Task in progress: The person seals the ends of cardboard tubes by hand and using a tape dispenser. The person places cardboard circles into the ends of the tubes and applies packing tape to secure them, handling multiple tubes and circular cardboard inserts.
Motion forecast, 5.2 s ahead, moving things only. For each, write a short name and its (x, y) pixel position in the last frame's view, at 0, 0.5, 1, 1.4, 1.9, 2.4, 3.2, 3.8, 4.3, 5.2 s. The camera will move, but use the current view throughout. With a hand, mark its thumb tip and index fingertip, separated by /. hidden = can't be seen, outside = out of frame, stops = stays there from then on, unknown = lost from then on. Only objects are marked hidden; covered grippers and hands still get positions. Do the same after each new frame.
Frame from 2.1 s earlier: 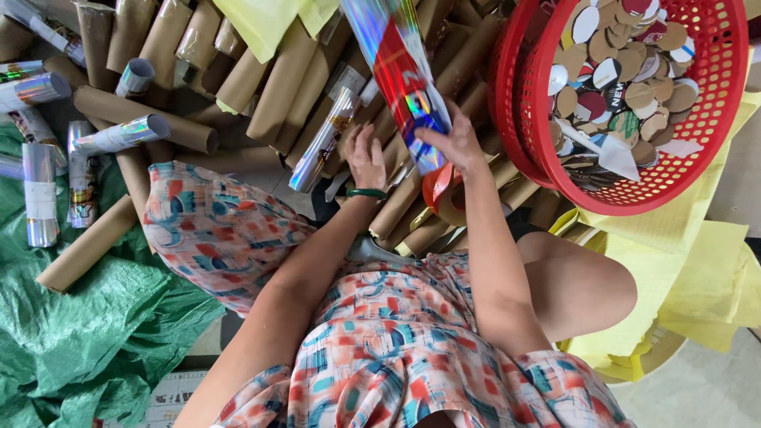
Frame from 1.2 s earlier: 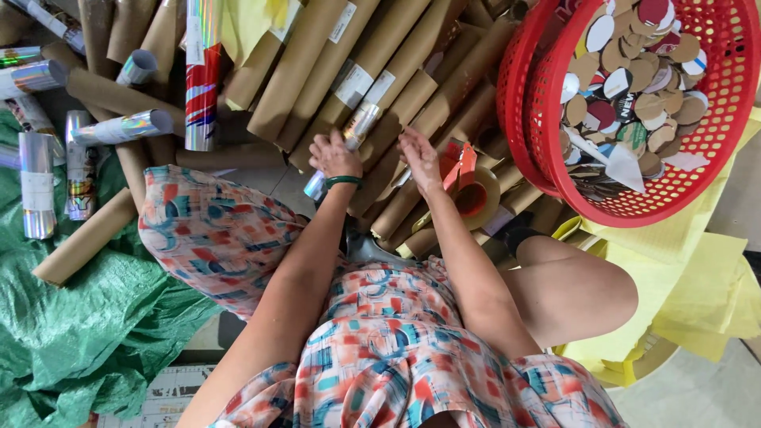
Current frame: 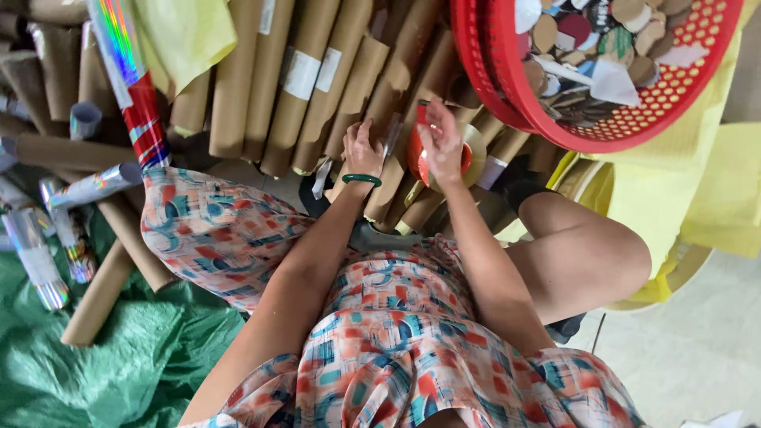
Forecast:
orange tape dispenser: (438, 149) (446, 144) (443, 149) (480, 188) (570, 216) (651, 211) (699, 252) (665, 257) (679, 309) (729, 415)
long cardboard tube with white label: (398, 71) (404, 80) (378, 103) (424, 122) (525, 165) (615, 228) outside stops
brown cardboard circle: hidden hidden hidden hidden hidden hidden hidden (562, 67) (589, 290) hidden
left hand: (376, 138)/(369, 119) (392, 149)/(368, 126) (389, 136)/(369, 108) (441, 137)/(405, 86) (508, 188)/(493, 134) (538, 238)/(541, 182) (551, 94)/(546, 84) (579, 52)/(576, 50) (664, 286)/(650, 277) outside
right hand: (421, 128)/(434, 101) (423, 169)/(455, 141) (415, 180)/(452, 138) (471, 201)/(483, 170) (555, 233)/(562, 193) (624, 244)/(633, 201) (681, 291)/(674, 252) (663, 301)/(655, 268) (697, 372)/(677, 338) outside

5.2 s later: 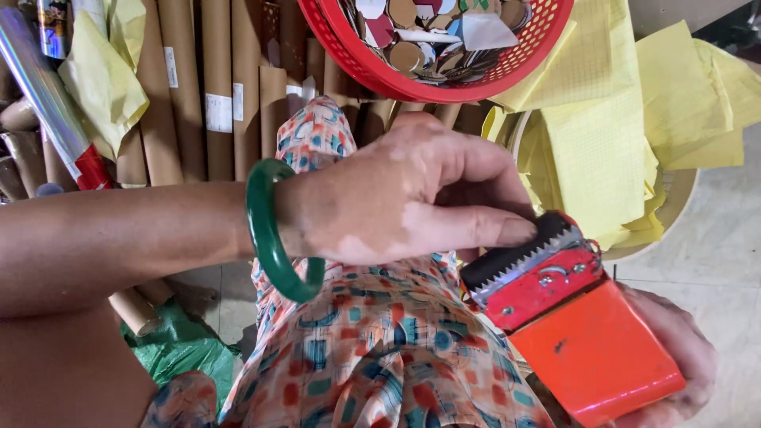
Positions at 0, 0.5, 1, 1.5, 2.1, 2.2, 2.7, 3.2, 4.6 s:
orange tape dispenser: (577, 333) (568, 331) (533, 287) (499, 269) (539, 209) (553, 202) (582, 263) (550, 302) (515, 236)
long cardboard tube with white label: (411, 241) (411, 241) (411, 241) (383, 209) (416, 188) (401, 160) (391, 206) (391, 206) (237, 66)
brown cardboard circle: hidden hidden (414, 243) (386, 201) (418, 180) (407, 147) (388, 201) (388, 201) hidden
left hand: (515, 238)/(516, 219) (464, 219)/(453, 209) (343, 191)/(340, 187) (435, 206)/(385, 157) (444, 220)/(441, 146) (412, 206)/(429, 130) (474, 160)/(502, 151) (265, 112)/(289, 126) outside
right hand: outside/(668, 321) (642, 419)/(623, 298) (575, 352)/(555, 252) (521, 344)/(514, 240) (544, 258)/(550, 177) (580, 259)/(585, 173) (657, 384)/(631, 237) (590, 358)/(573, 251) (532, 272)/(539, 207)

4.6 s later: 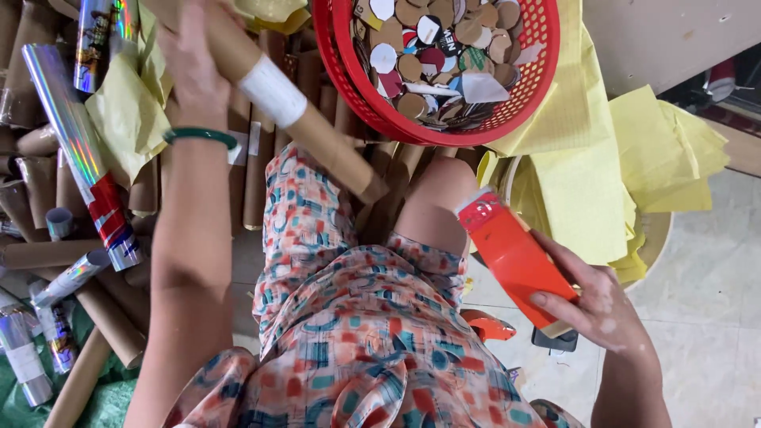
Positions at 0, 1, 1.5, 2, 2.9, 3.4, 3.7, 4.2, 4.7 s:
orange tape dispenser: (517, 262) (548, 252) (538, 253) (520, 257) (525, 237) (523, 239) (528, 242) (537, 267) (559, 290)
long cardboard tube with white label: (271, 93) (374, 232) (411, 204) (419, 216) stops
cardboard circle with white printed side: hidden hidden hidden hidden (431, 69) (407, 63) (417, 65) (456, 73) (456, 73)
brown cardboard circle: hidden hidden hidden hidden hidden hidden (423, 82) (402, 233) (418, 230)
left hand: (206, 2)/outside (364, 181)/(399, 198) (366, 182)/(384, 178) (424, 105)/(430, 87) (429, 53)/(427, 42) (398, 95)/(401, 86) (408, 71)/(406, 66) (399, 208)/(406, 200) (420, 209)/(422, 197)
right hand: (534, 297)/(540, 235) (567, 287)/(578, 230) (557, 288)/(569, 229) (538, 295)/(547, 237) (549, 284)/(552, 225) (552, 284)/(553, 225) (557, 290)/(557, 231) (577, 330)/(567, 250) (614, 368)/(591, 270)

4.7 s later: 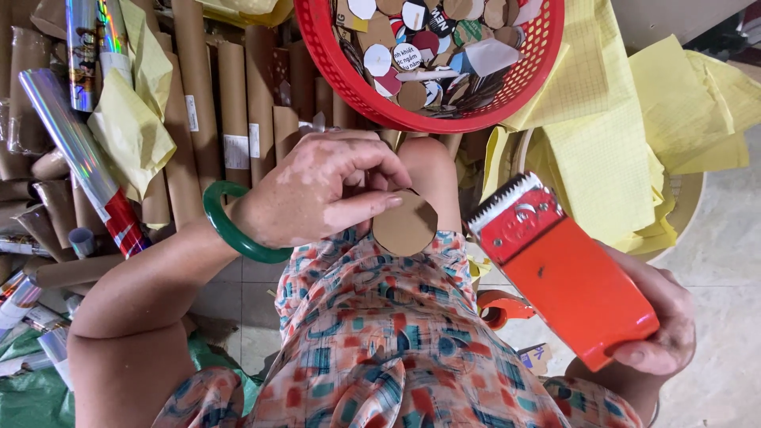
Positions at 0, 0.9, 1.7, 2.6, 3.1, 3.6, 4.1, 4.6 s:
orange tape dispenser: (565, 271) (588, 308) (549, 301) (530, 272) (564, 234) (570, 274) (556, 272) (525, 245)
long cardboard tube with white label: (393, 211) (393, 211) (392, 230) (403, 215) (399, 184) (396, 184) (393, 185) (405, 181)
brown cardboard circle: (404, 224) (422, 229) (398, 228) (408, 207) (414, 180) (414, 184) (414, 188) (411, 176)
left hand: (397, 204)/(399, 190) (327, 179)/(339, 176) (413, 281)/(425, 203) (454, 234)/(394, 164) (398, 224)/(423, 130) (444, 155)/(474, 147) (334, 131)/(344, 129) (443, 161)/(435, 138)
right hand: (629, 351)/(598, 247) (646, 365)/(600, 260) (604, 352)/(557, 246) (552, 339)/(531, 225) (620, 300)/(604, 210) (649, 383)/(627, 229) (610, 323)/(571, 233) (538, 308)/(524, 203)

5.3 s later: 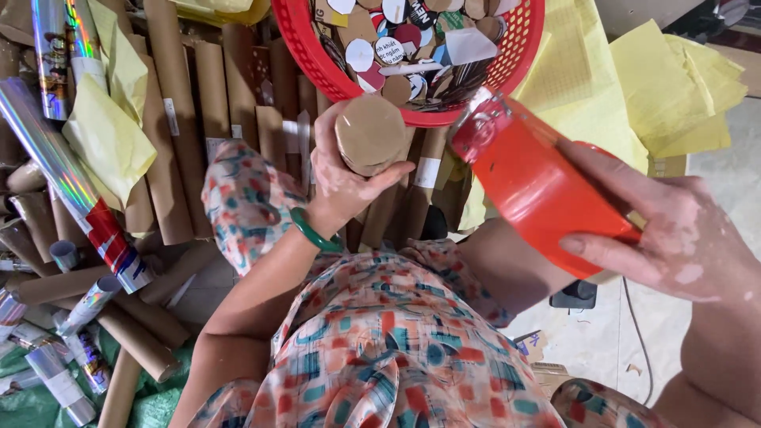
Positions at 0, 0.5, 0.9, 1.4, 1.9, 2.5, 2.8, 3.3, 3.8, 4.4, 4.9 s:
orange tape dispenser: (545, 190) (523, 164) (532, 145) (530, 151) (498, 175) (476, 170) (474, 154) (438, 167) (431, 166) stops
long cardboard tube with white label: (371, 145) (387, 160) (354, 215) (185, 36) hidden hidden hidden hidden hidden hidden hidden
brown cardboard circle: (370, 130) (404, 146) (417, 269) (220, 34) hidden hidden hidden hidden hidden hidden hidden
short cardboard tube: hidden hidden hidden hidden hidden hidden hidden (260, 164) (280, 161) (273, 146) (262, 137)
left hand: (408, 161)/(352, 104) (416, 180)/(381, 113) (418, 286)/(390, 228) (359, 153)/(378, 136) (332, 199)/(323, 188) (290, 203)/(262, 184) (281, 201)/(243, 182) (274, 208)/(249, 186) (300, 212)/(294, 187) (287, 202)/(252, 179) (285, 183)/(240, 170)
right hand: (571, 245)/(572, 150) (557, 212)/(560, 129) (559, 189)/(566, 112) (558, 189)/(564, 115) (532, 211)/(528, 155) (503, 197)/(504, 150) (508, 186)/(508, 145) (470, 194)/(468, 149) (457, 195)/(458, 149) (458, 198)/(460, 151) (455, 197)/(455, 147)

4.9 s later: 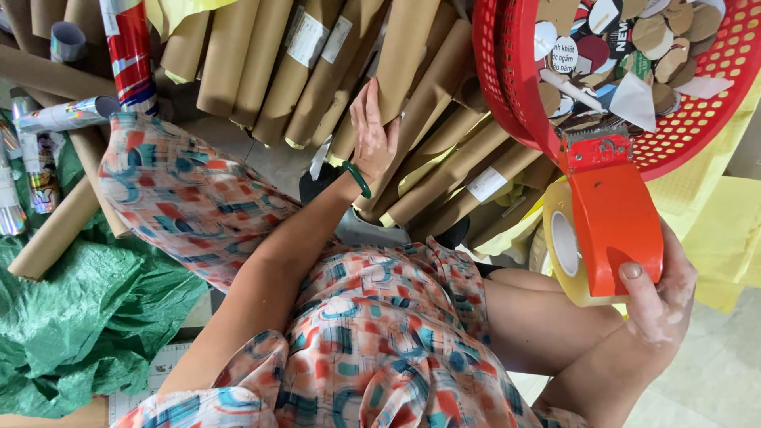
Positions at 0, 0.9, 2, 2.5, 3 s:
orange tape dispenser: (604, 218) (592, 218) (607, 224) (615, 225) (616, 237)
short cardboard tube: (402, 57) (403, 84) hidden hidden hidden
long cardboard tube with white label: (419, 117) (419, 117) (437, 93) (411, 179) (445, 92)
left hand: (394, 118)/(372, 79) (345, 117)/(333, 74) (428, 162)/(421, 126) (461, 161)/(470, 113) (441, 102)/(456, 96)
right hand: (628, 267)/(636, 215) (614, 265)/(625, 210) (627, 272)/(642, 216) (632, 275)/(651, 215) (627, 283)/(647, 229)

